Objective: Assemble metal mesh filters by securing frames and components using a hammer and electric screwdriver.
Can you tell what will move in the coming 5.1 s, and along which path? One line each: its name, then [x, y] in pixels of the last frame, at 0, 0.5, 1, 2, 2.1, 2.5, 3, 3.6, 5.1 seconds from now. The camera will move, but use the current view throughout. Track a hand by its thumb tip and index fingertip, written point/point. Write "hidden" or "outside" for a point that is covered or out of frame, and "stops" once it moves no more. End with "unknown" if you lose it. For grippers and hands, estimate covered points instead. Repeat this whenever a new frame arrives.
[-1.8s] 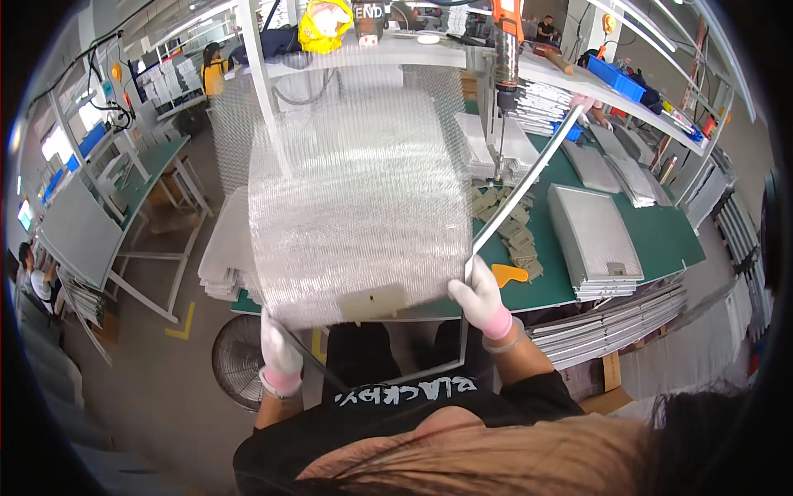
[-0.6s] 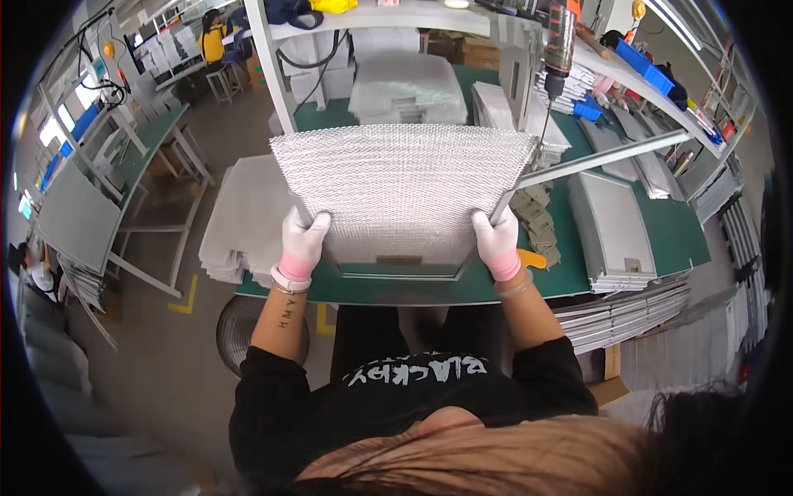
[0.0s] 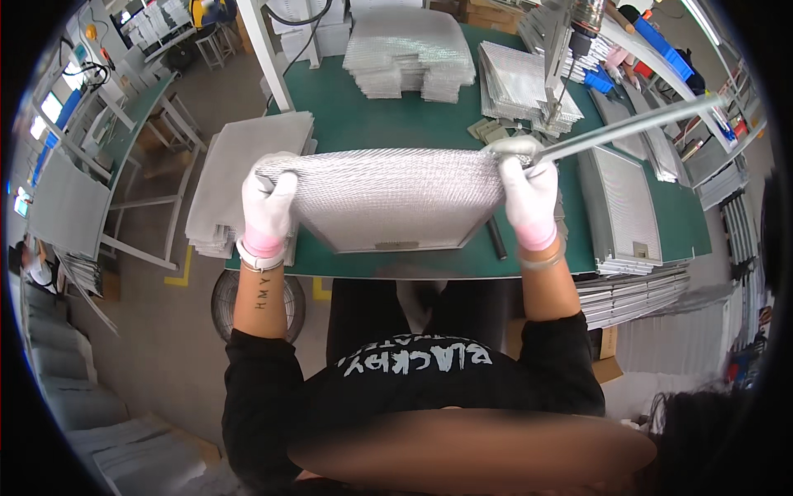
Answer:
metal-framed mesh filter: [399, 198] [406, 323] [400, 321] [410, 204] [410, 209] [410, 281] [408, 313] [406, 313] [401, 189]
left hand: [290, 182]/[296, 159] [342, 288]/[368, 273] [338, 239]/[350, 230] [311, 210]/[307, 203] [324, 216]/[319, 209] [299, 330]/[337, 323] [334, 268]/[348, 257] [345, 281]/[370, 251] [296, 179]/[300, 169]
right hand: [499, 158]/[492, 150] [512, 367]/[511, 341] [512, 364]/[512, 345] [508, 180]/[501, 168] [513, 189]/[507, 178] [533, 276]/[524, 288] [525, 334]/[514, 319] [531, 323]/[523, 312] [501, 156]/[551, 110]

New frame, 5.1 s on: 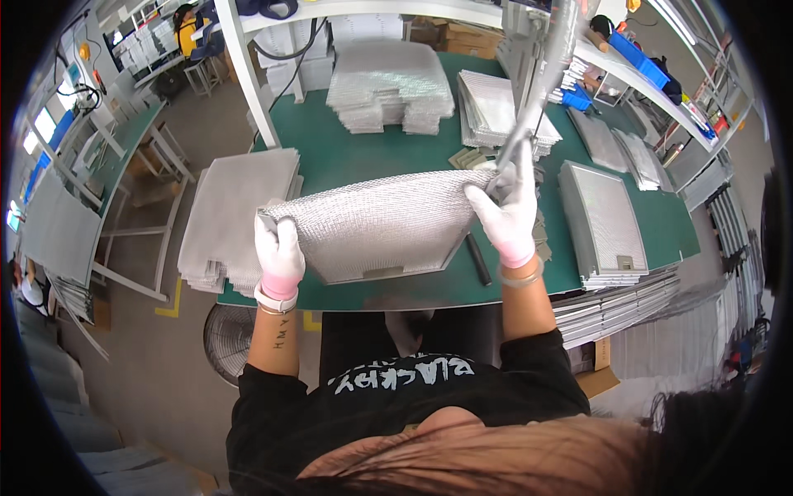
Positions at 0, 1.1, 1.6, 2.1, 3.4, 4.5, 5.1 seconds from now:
metal-framed mesh filter: [384, 226] [370, 239] [362, 234] [361, 238] [330, 184] [377, 213] [376, 213]
black-handled mallet hammer: [475, 252] [475, 252] [475, 252] [475, 252] hidden [615, 216] [504, 249]
left hand: [283, 218]/[287, 208] [315, 206]/[260, 188] [292, 193]/[275, 174] [293, 197]/[277, 178] [503, 206]/[506, 196] [488, 227]/[461, 215] [491, 223]/[470, 220]
right hand: [479, 188]/[525, 138] [412, 207]/[363, 189] [410, 198]/[354, 179] [404, 198]/[361, 179] [523, 281]/[497, 211] [592, 285]/[601, 241] [513, 280]/[512, 251]

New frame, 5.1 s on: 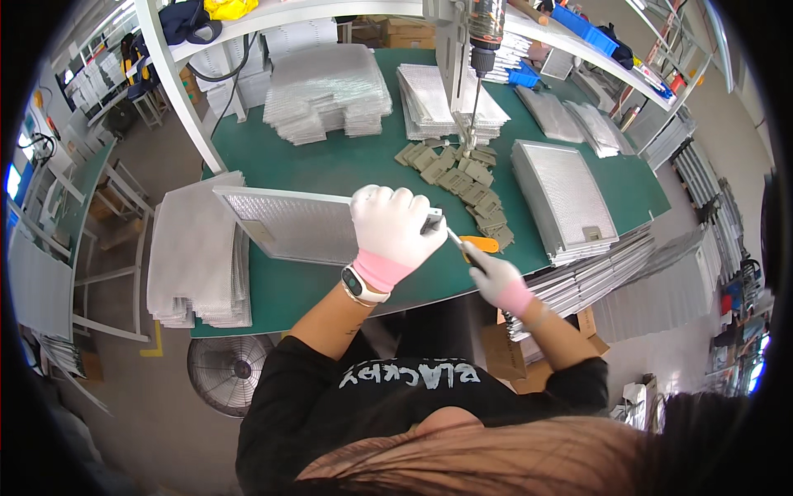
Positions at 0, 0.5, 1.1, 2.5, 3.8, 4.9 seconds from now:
metal-framed mesh filter: [320, 228] [326, 212] [325, 204] [321, 214] [398, 326] [402, 340]
black-handled mallet hammer: [458, 243] [440, 257] stops
orange electric screwdriver with screw feeder: [486, 27] [487, 37] [455, 71] [479, 72] [475, 94] [438, 193]
left hand: [439, 220]/[415, 220] [438, 207]/[421, 213] [434, 204]/[430, 199] [428, 226]/[417, 225] [383, 299]/[366, 298] [394, 322]/[391, 309]
right hand: [476, 271]/[470, 242] outside [455, 48]/[438, 63] [502, 23]/[478, 16] [484, 77]/[461, 70] [421, 249]/[393, 184]

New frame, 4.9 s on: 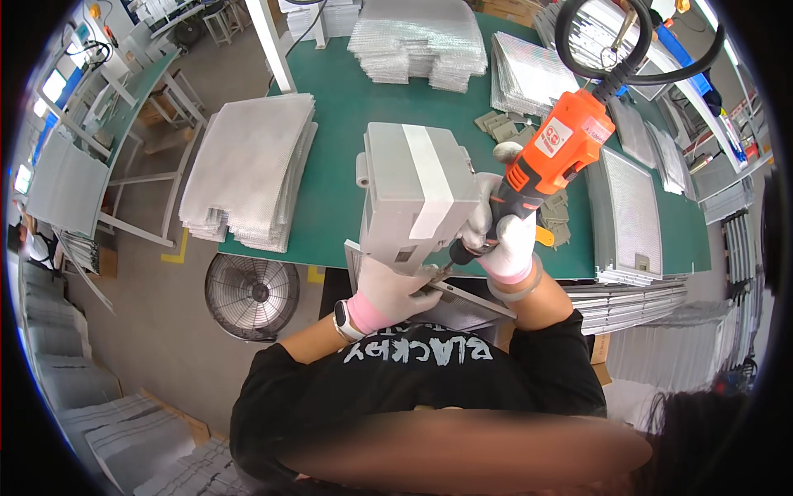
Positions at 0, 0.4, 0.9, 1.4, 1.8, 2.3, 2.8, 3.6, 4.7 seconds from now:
metal-framed mesh filter: [440, 308] [441, 310] [405, 238] [395, 225] [393, 225] [393, 226] [389, 227] [379, 206] [404, 155]
black-handled mallet hammer: [505, 233] [505, 233] [505, 233] [505, 233] [483, 189] [458, 176] [363, 160] [505, 215] [611, 249]
orange electric screwdriver with screw feeder: [539, 167] [538, 162] [635, 39] [633, 1] stops
left hand: [437, 287]/[440, 273] [439, 292]/[446, 271] [417, 183]/[401, 178] [343, 219]/[341, 203] [303, 285]/[310, 274] [313, 285]/[326, 276] [311, 288]/[314, 271] [340, 267]/[332, 253] [502, 251]/[484, 226]
right hand: [509, 221]/[491, 143] [512, 217]/[488, 140] [623, 15]/[638, 1] [511, 246]/[521, 219] [488, 226]/[496, 199] [472, 209]/[472, 178] [393, 194]/[378, 166] [512, 248]/[514, 223] [582, 297]/[600, 271]

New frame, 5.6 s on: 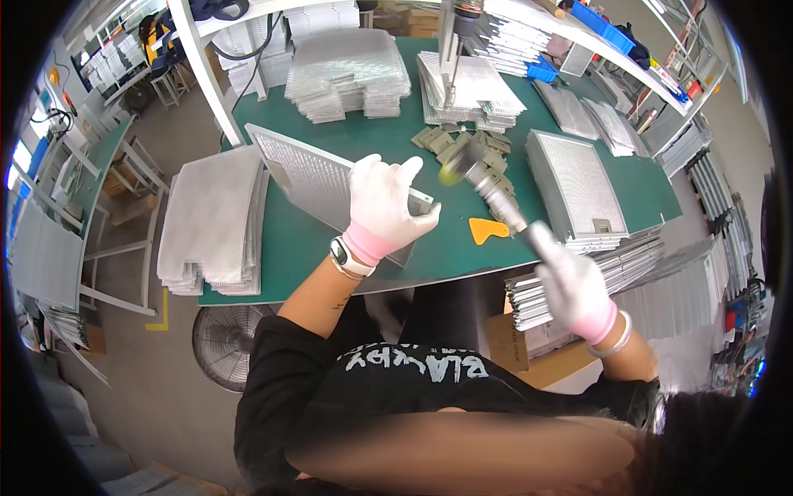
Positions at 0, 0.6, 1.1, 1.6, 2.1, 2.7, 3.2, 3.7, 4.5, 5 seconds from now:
metal-framed mesh filter: [328, 188] [341, 202] [464, 264] [594, 174] [581, 185] stops
black-handled mallet hammer: [506, 208] [452, 191] stops
fine notched mesh sheet: [212, 213] [212, 213] [212, 213] [210, 212] [250, 192] [354, 218] [353, 214] [353, 214] hidden hidden
coarse notched mesh sheet: [347, 62] [347, 62] [347, 62] [347, 62] [347, 62] [347, 62] [347, 54] [335, 163] [349, 216] [351, 211]
left hand: [432, 205]/[421, 161] [298, 240]/[347, 213] [306, 204]/[303, 187] [237, 250]/[204, 244] [255, 259]/[235, 247] [374, 255]/[363, 222] [379, 249]/[367, 218] [259, 231]/[281, 215] [324, 257]/[292, 232] [320, 261]/[303, 228]
right hand: [547, 270]/[544, 225] [465, 244]/[478, 210] [544, 264]/[546, 252] [623, 222]/[623, 216] [567, 215]/[578, 203] [417, 118]/[422, 98] [383, 30]/[395, 20] [424, 190]/[425, 169] [401, 247]/[407, 226] [416, 206]/[416, 197]

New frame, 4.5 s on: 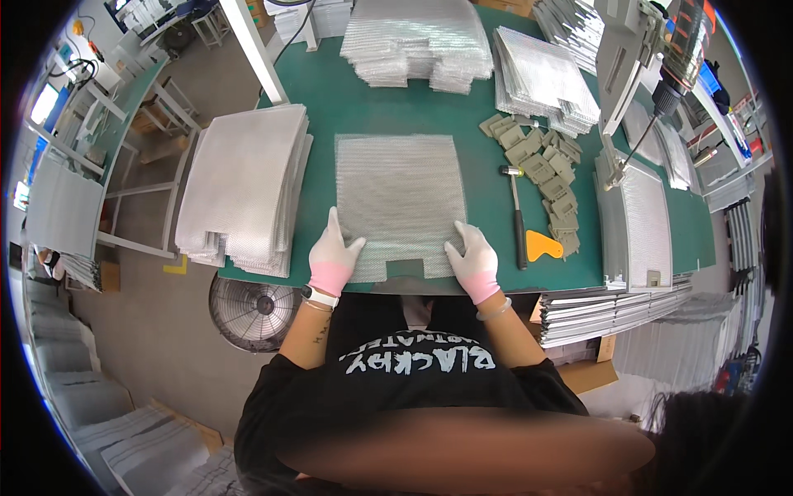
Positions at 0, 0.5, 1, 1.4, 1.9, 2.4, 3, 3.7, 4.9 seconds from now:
thin notched mesh sheet: [545, 72] [545, 72] [545, 72] [560, 41] [379, 169] [403, 197] [404, 201] [410, 223] [410, 223]
grey-green plastic latch: hidden hidden hidden hidden hidden hidden hidden [561, 197] [416, 298]
left hand: [363, 241]/[331, 208] [358, 243]/[344, 205] [353, 248]/[336, 213] [367, 233]/[355, 196] [335, 245]/[326, 217] [374, 237]/[348, 205] [374, 240]/[349, 207] [378, 265]/[367, 221] [388, 295]/[400, 299]
right hand: [449, 245]/[459, 223] [474, 205]/[476, 194] [527, 90]/[529, 89] [590, 89]/[606, 81] [480, 244]/[530, 205] [459, 227]/[479, 188] [456, 228]/[465, 206] [557, 206]/[569, 202] [422, 306]/[414, 305]

